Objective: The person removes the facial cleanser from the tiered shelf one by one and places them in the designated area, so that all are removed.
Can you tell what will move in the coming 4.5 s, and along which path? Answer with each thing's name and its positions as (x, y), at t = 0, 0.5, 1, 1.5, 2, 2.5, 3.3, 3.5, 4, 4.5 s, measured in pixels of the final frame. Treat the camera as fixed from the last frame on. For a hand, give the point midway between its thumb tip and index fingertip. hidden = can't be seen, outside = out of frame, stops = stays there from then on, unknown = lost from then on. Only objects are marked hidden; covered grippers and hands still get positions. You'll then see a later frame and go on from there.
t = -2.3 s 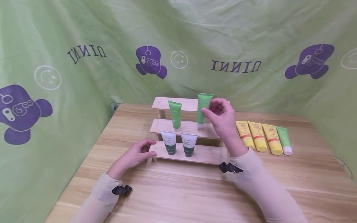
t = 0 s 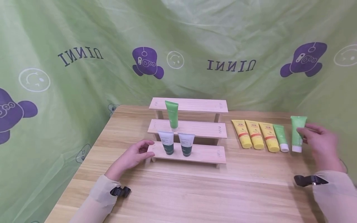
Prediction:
light green cleanser tube: (297, 133) (292, 138) (291, 139) (291, 139) stops
right hand: (301, 126) (296, 130) (297, 131) (295, 133) (293, 125) (240, 119) (184, 116) (180, 115) (175, 114) (175, 113)

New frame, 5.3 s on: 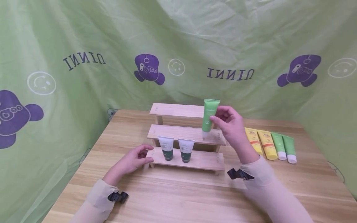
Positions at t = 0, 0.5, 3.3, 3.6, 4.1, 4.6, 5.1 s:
light green cleanser tube: (209, 118) (240, 120) (303, 153) stops
right hand: (214, 114) (246, 117) (309, 139) (289, 133) (244, 135) (206, 146) (190, 145)

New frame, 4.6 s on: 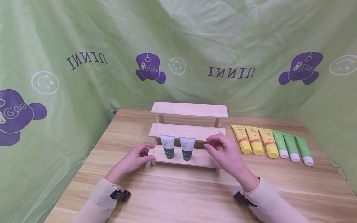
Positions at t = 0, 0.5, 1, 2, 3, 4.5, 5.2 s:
white and dark green tube: (187, 149) (187, 149) (189, 151) (220, 150) (246, 157) (249, 170) (246, 168)
right hand: (207, 144) (191, 143) (194, 145) (231, 141) (254, 144) (255, 159) (233, 148)

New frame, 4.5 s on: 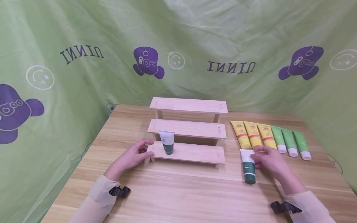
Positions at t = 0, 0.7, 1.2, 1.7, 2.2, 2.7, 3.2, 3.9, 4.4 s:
white and dark green tube: (168, 142) (168, 142) (168, 142) (168, 142) (168, 143) (175, 143) (200, 139) (245, 143) (266, 158)
right hand: (254, 154) (233, 145) (190, 143) (173, 136) (171, 137) (178, 137) (208, 130) (258, 133) (275, 144)

